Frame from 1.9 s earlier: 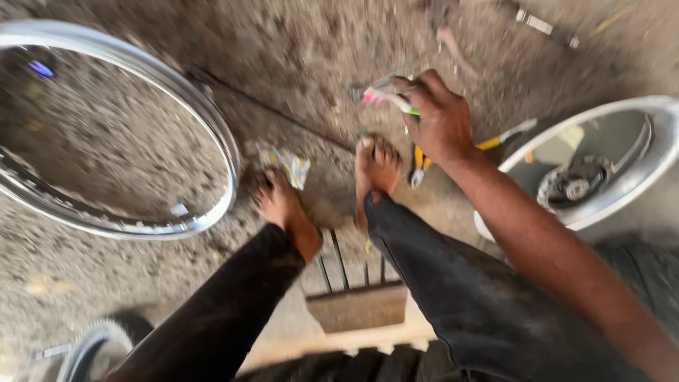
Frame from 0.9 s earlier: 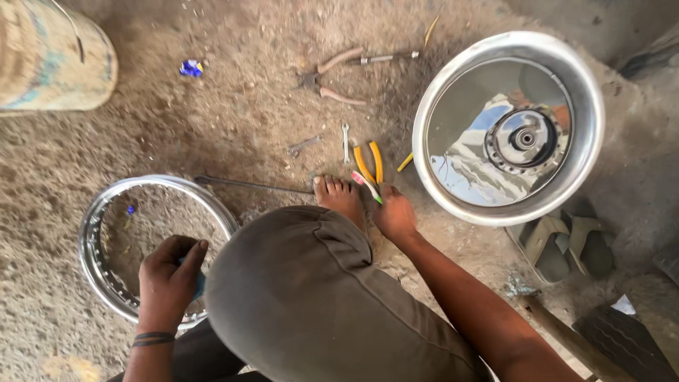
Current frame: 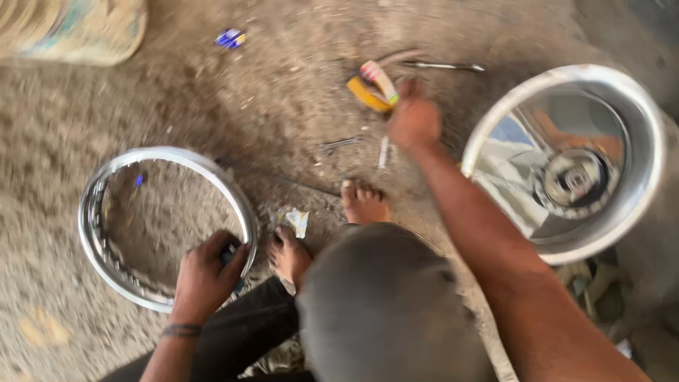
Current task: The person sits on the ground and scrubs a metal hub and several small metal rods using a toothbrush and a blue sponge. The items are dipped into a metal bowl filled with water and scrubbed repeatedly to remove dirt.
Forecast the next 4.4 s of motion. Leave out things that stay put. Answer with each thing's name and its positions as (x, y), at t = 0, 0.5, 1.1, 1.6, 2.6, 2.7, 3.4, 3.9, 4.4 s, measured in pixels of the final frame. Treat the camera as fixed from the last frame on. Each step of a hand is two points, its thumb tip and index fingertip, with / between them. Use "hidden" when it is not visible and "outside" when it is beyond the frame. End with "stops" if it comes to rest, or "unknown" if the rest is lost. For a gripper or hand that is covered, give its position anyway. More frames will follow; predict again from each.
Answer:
white and green toothbrush: (381, 82) (406, 63) (383, 65) (298, 182) (367, 50) (369, 58) (308, 163) (419, 152) (408, 139)
yellow-handled pliers: (370, 95) (402, 77) (394, 52) (465, 63) stops
long dark metal rod tool: (286, 180) (286, 180) (286, 180) (253, 150) (527, 17) stops
left hand: (246, 245)/(235, 249) (245, 243)/(231, 244) (249, 233)/(234, 239) (252, 236)/(238, 236) (255, 234)/(239, 235) (253, 233)/(238, 237) (255, 235)/(241, 238) (255, 239)/(244, 236) (249, 236)/(242, 231)
right hand: (383, 119)/(412, 83) (401, 102)/(418, 67) (374, 96)/(383, 83) (317, 182)/(319, 171) (371, 81)/(378, 36) (379, 85)/(380, 45) (330, 154)/(326, 146) (407, 156)/(414, 145) (408, 154)/(417, 151)

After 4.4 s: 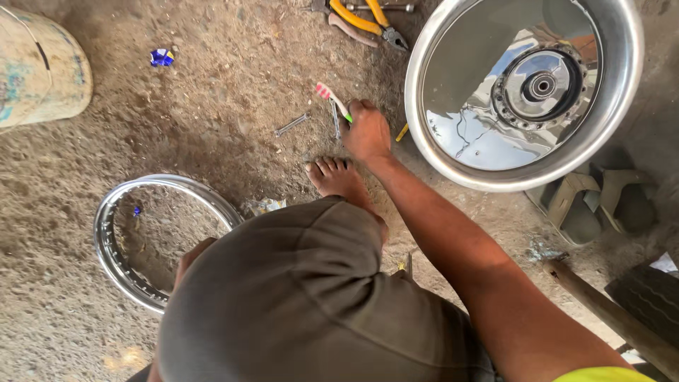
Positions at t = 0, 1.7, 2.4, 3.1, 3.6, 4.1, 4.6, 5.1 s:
white and green toothbrush: (336, 103) hidden outside (460, 105) (443, 85) (447, 90) (441, 94) (438, 96)
blue sponge: hidden (239, 179) (360, 106) (444, 56) (443, 44) (443, 42) (434, 60) (433, 59)
left hand: (230, 256)/(225, 254) (230, 168)/(234, 151) (475, 78)/(474, 74) (448, 35)/(450, 24) (420, 16)/(451, 19) (422, 13)/(458, 25) (405, 16)/(450, 32) (391, 17)/(445, 33)
right hand: (344, 118)/(352, 110) (456, 99)/(456, 95) outside (470, 114)/(477, 112) (461, 99)/(467, 107) (462, 115)/(464, 117) (452, 117)/(456, 114) (453, 124)/(455, 122)

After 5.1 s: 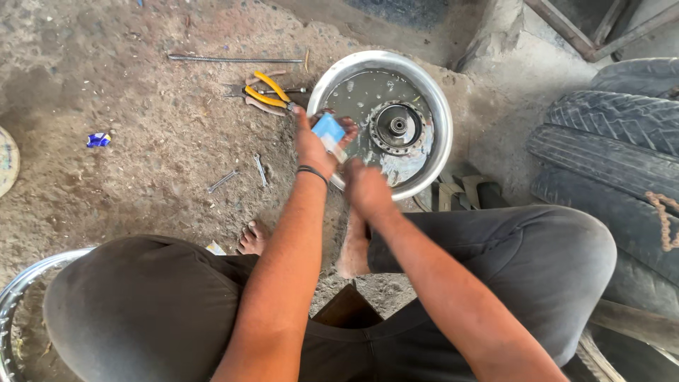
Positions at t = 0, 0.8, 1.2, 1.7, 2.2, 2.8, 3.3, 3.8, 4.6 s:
white and green toothbrush: (338, 152) (339, 150) (332, 155) (349, 129) (393, 110) (372, 129) (341, 140) stops
blue sponge: (329, 129) (329, 138) (323, 130) (322, 129) (317, 141) (315, 138) (320, 138) (322, 138) (328, 135)
left hand: (295, 108)/(332, 113) (294, 112)/(331, 118) (292, 107)/(330, 114) (307, 107)/(320, 116) (305, 122)/(312, 127) (296, 116)/(316, 122) (286, 116)/(322, 119) (288, 117)/(319, 116) (300, 109)/(333, 116)
right hand: (354, 168)/(356, 167) (344, 170)/(345, 169) (346, 168)/(348, 166) (355, 151)/(364, 149) (389, 130)/(399, 123) (380, 147)/(384, 148) (347, 161)/(349, 156) (343, 167)/(346, 164) (342, 163)/(349, 161)

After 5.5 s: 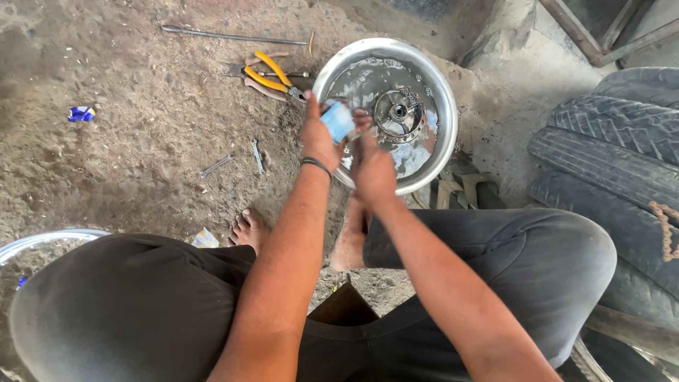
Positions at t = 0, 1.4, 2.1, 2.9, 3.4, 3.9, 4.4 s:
white and green toothbrush: (354, 129) (452, 60) (401, 81) (400, 96) (398, 98) (401, 98) (389, 98)
blue sponge: (337, 121) (301, 200) stops
thin metal spoke: hidden hidden (388, 90) (389, 83) (376, 91) (392, 75) (388, 71)
left hand: (305, 91)/(340, 100) (368, 125)/(369, 125) (376, 117)/(379, 114) (369, 114)/(372, 122) (361, 108)/(359, 112) (366, 92)/(367, 113) (367, 94)/(370, 114)
right hand: (355, 150)/(360, 145) (445, 85)/(455, 88) (388, 101)/(387, 111) (417, 112)/(421, 112) (410, 118)/(414, 120) (418, 119)/(416, 116) (408, 115)/(409, 112)

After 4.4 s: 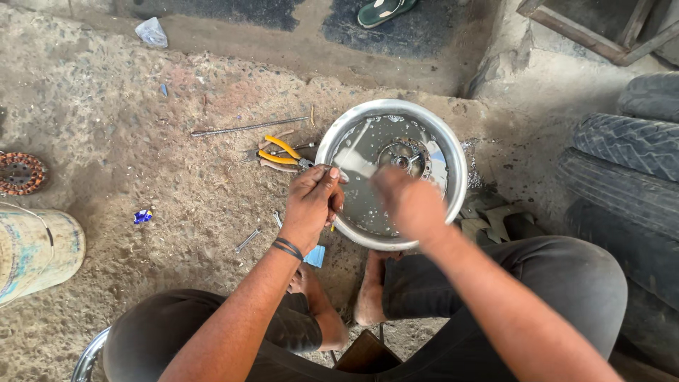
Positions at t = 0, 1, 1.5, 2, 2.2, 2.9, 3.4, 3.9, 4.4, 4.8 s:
white and green toothbrush: (362, 167) (367, 169) (363, 171) (360, 173) (362, 172) (359, 175) (359, 177) (367, 167) (387, 156) (355, 174)
thin metal spoke: (353, 145) (360, 150) (357, 162) (347, 160) (345, 168) (357, 157) (356, 158) (357, 160) (350, 155) (346, 149)
left hand: (336, 171)/(345, 185) (342, 181)/(343, 181) (339, 175)/(335, 179) (352, 177)/(347, 185) (345, 181)/(344, 190) (344, 178)/(341, 185) (341, 177)/(343, 188) (342, 179)/(342, 187) (339, 180)/(332, 178) (337, 174)/(339, 183)
right hand: (383, 178)/(384, 176) (392, 183)/(390, 178) (389, 191)/(385, 188) (352, 196)/(360, 206) (372, 188)/(380, 190) (376, 184)/(382, 174) (384, 183)/(384, 176) (383, 176)/(390, 169) (399, 177)/(403, 179) (378, 180)/(385, 180)

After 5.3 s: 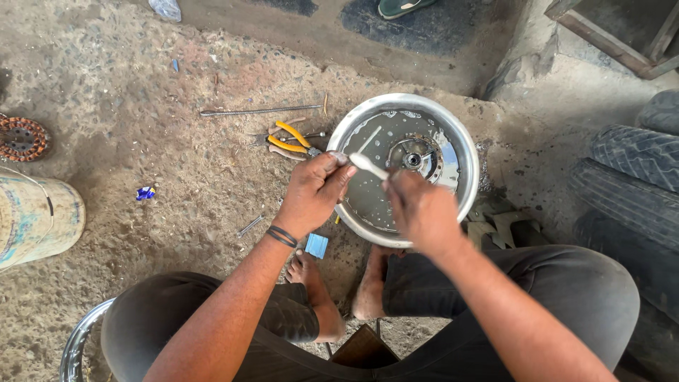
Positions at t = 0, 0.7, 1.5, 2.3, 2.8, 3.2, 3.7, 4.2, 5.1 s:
white and green toothbrush: (370, 167) (370, 165) (388, 145) (368, 168) (371, 163) (368, 166) (365, 168) (360, 182) (378, 167)
thin metal spoke: (367, 142) (363, 142) (360, 148) (364, 146) (361, 143) (357, 144) (351, 151) (359, 146) (366, 149)
left hand: (354, 170)/(353, 172) (352, 168)/(346, 178) (349, 165)/(343, 164) (352, 168)/(358, 176) (348, 167)/(345, 177) (356, 171)/(344, 183) (333, 145)/(341, 174) (327, 142)/(356, 157) (344, 160)/(354, 172)
right hand: (396, 176)/(400, 178) (398, 180)/(396, 174) (395, 173)/(398, 172) (391, 176)/(400, 177) (393, 174)/(401, 174) (390, 174)/(398, 174) (389, 177)/(398, 177) (377, 200)/(379, 194) (396, 183)/(404, 176)

